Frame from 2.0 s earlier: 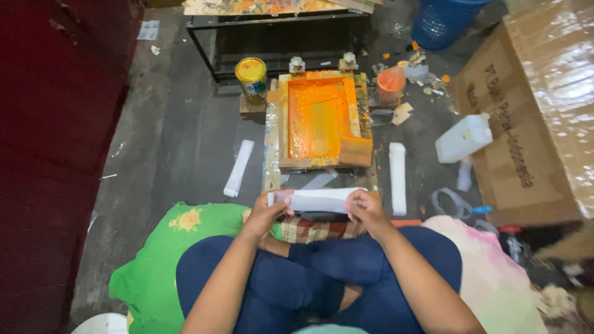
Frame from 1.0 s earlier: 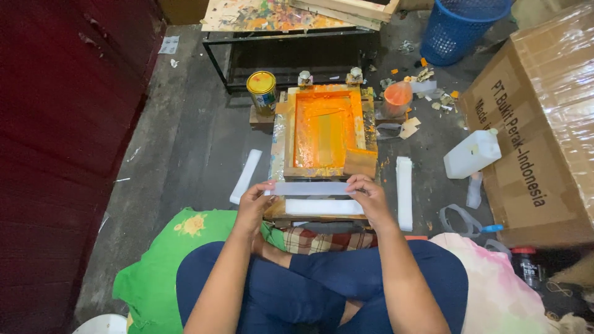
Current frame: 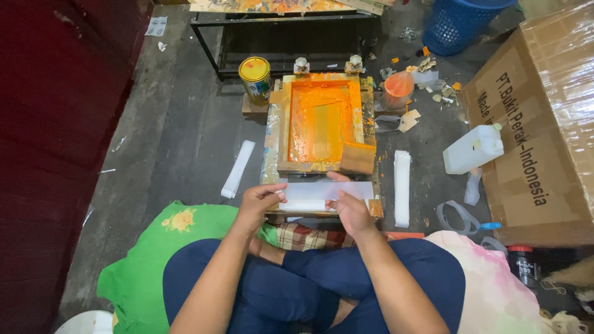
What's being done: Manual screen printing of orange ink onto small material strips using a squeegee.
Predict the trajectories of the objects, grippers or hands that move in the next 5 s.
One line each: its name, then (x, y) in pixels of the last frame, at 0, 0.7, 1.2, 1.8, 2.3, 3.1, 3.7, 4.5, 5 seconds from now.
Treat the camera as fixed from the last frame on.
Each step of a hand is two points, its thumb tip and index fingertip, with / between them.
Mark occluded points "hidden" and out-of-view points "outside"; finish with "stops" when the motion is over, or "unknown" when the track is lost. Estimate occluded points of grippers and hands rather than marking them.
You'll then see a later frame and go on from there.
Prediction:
translucent white strip: (325, 190) (338, 203) (334, 198) (321, 194) (299, 186) (291, 185) (270, 198) (269, 197) (277, 195)
left hand: (283, 195)/(283, 184) (300, 206)/(299, 194) (293, 204)/(290, 193) (280, 192)/(276, 184) (263, 181)/(256, 171) (271, 183)/(276, 172) (300, 201)/(304, 189) (297, 197)/(304, 194) (291, 192)/(296, 189)
right hand: (340, 192)/(330, 174) (305, 203)/(299, 195) (314, 197)/(307, 189) (327, 192)/(323, 184) (339, 186)/(334, 178) (336, 188)/(331, 179) (312, 204)/(308, 196) (312, 204)/(308, 199) (319, 198)/(317, 194)

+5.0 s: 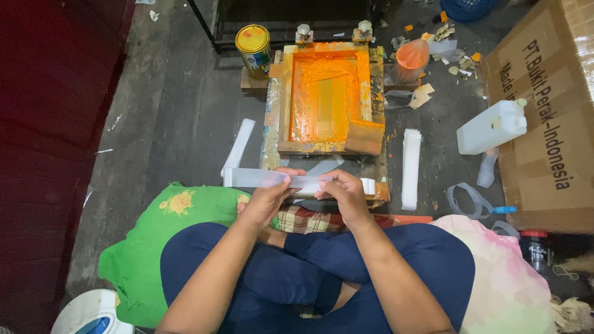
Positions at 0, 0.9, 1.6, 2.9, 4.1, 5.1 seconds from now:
translucent white strip: (276, 180) (292, 177) (312, 171) (328, 160) (326, 193) (323, 135)
wooden screen printing frame with orange ink: (325, 97) (325, 97) (325, 97) (325, 97) (325, 97) (323, 70)
wooden squeegee: (365, 137) (365, 137) (365, 137) (365, 137) (359, 140) (376, 80)
left hand: (291, 176)/(297, 173) (286, 174)/(292, 172) (282, 172)/(286, 169) (304, 188)/(305, 182) (313, 214)/(316, 202) (319, 171)/(319, 154)
right hand: (321, 183)/(319, 178) (339, 173)/(336, 170) (358, 169)/(355, 165) (333, 156)/(339, 149) (346, 156)/(345, 130) (351, 107)/(354, 86)

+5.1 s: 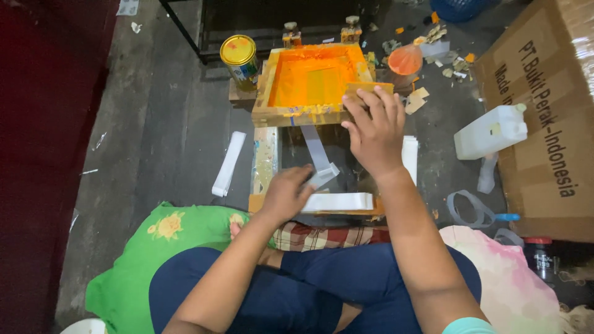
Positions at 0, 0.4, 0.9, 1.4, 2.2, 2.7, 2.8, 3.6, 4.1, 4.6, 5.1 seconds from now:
translucent white strip: (316, 148) (312, 148) (316, 149) (318, 148) (319, 148) (319, 169) (319, 169) hidden hidden hidden hidden
wooden screen printing frame with orange ink: (313, 82) (315, 84) (315, 85) (315, 85) (314, 87) (318, 101) (318, 104) (318, 110) stops
wooden squeegee: (368, 93) (368, 95) (369, 97) (369, 97) (369, 99) (357, 137) (355, 143) (355, 153) (353, 156) (350, 157) (340, 131)
left hand: (313, 188)/(313, 169) (328, 200)/(323, 177) (328, 200)/(318, 176) (331, 199)/(320, 174) (328, 194)/(321, 168) (310, 173)/(300, 149) (310, 177)/(298, 152) (309, 184)/(297, 156) (309, 193)/(296, 163) (312, 199)/(296, 166) (301, 178)/(298, 169)
right hand: (344, 121)/(345, 99) (346, 124)/(345, 103) (346, 126)/(346, 105) (346, 125)/(345, 106) (345, 129)/(346, 109) (344, 159)/(340, 128) (342, 166)/(338, 131) (338, 173)/(347, 129) (338, 172)/(346, 133) (339, 173)/(338, 138) (334, 133)/(336, 135)

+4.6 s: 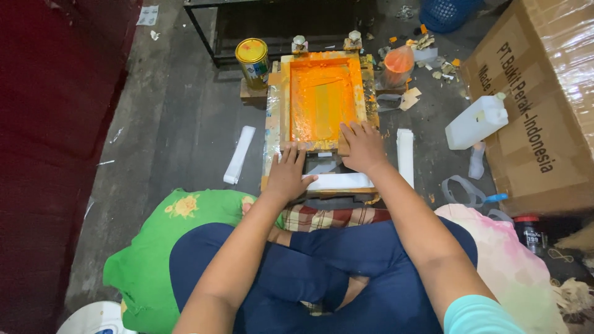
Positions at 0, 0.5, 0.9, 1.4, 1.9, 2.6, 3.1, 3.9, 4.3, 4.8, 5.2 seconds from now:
wooden squeegee: (353, 141) (344, 117) (332, 101) (336, 137) (335, 138) (330, 115) (338, 142) (338, 104) (332, 103) (335, 140) (335, 142)
left hand: (319, 176)/(304, 149) (309, 158)/(305, 152) (308, 150)/(297, 129) (305, 161)/(293, 142) (305, 162)/(295, 143) (303, 151)/(292, 131) (300, 164)/(288, 145) (301, 151)/(290, 135) (302, 144)/(292, 131) (297, 158)/(288, 139) (298, 163)/(288, 144)
right hand: (343, 158)/(341, 126) (338, 119)/(340, 120) (327, 109)/(321, 103) (330, 147)/(323, 136) (333, 147)/(323, 134) (326, 126)/(317, 101) (333, 150)/(324, 133) (332, 108)/(329, 109) (322, 112)/(322, 103) (328, 152)/(323, 139) (331, 157)/(322, 135)

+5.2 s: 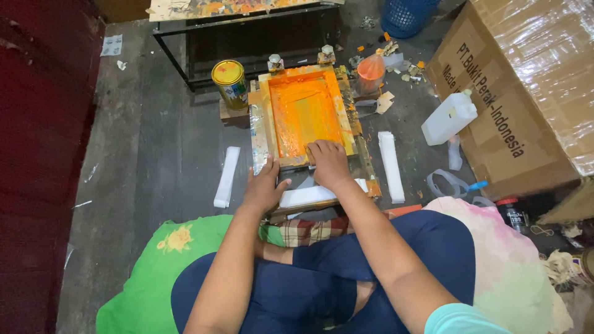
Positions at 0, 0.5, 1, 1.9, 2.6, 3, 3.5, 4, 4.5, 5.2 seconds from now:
wooden squeegee: (323, 153) (317, 130) (313, 129) (321, 145) (314, 123) (322, 149) (322, 141) (316, 116) (323, 151) (322, 143)
left hand: (290, 179)/(278, 161) (289, 159)/(278, 148) (291, 161)/(275, 147) (306, 187)/(288, 167) (293, 165)/(276, 145) (298, 189)/(281, 165) (298, 184)/(281, 163) (293, 167)/(275, 144) (295, 184)/(278, 159) (295, 184)/(279, 158)
right hand: (321, 168)/(309, 147) (315, 134)/(309, 132) (309, 143)/(301, 122) (316, 153)/(310, 148) (315, 134)/(306, 117) (324, 157)/(315, 149) (323, 144)/(320, 145) (318, 122)/(307, 115) (321, 160)/(315, 149) (320, 148)/(316, 146)

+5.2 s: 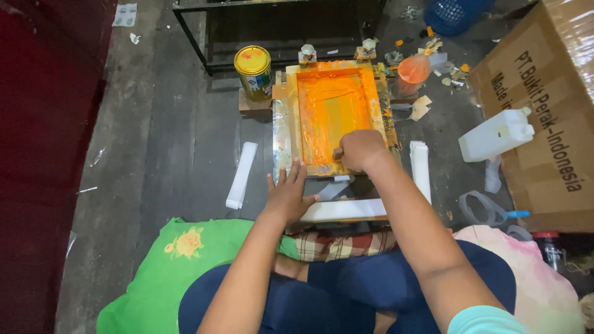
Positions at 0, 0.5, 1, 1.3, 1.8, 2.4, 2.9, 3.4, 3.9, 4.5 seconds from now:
wooden squeegee: (352, 152) (347, 126) (355, 163) (356, 159) (347, 127) (354, 160) (355, 160) (344, 128) (348, 144) (353, 161)
left hand: (320, 197)/(303, 165) (319, 185)/(302, 154) (316, 198)/(301, 165) (318, 209)/(301, 175) (316, 188)/(303, 155) (313, 192)/(301, 158) (313, 195)/(300, 162) (312, 185)/(300, 152) (311, 190)/(299, 157) (313, 202)/(300, 169)
right hand: (350, 158)/(344, 154) (346, 137)/(339, 116) (355, 174)/(347, 155) (355, 167)/(350, 156) (345, 138)/(342, 127) (354, 167)/(348, 159) (359, 163)/(352, 163) (348, 138)/(338, 122) (350, 157)/(339, 138) (354, 164)/(348, 163)

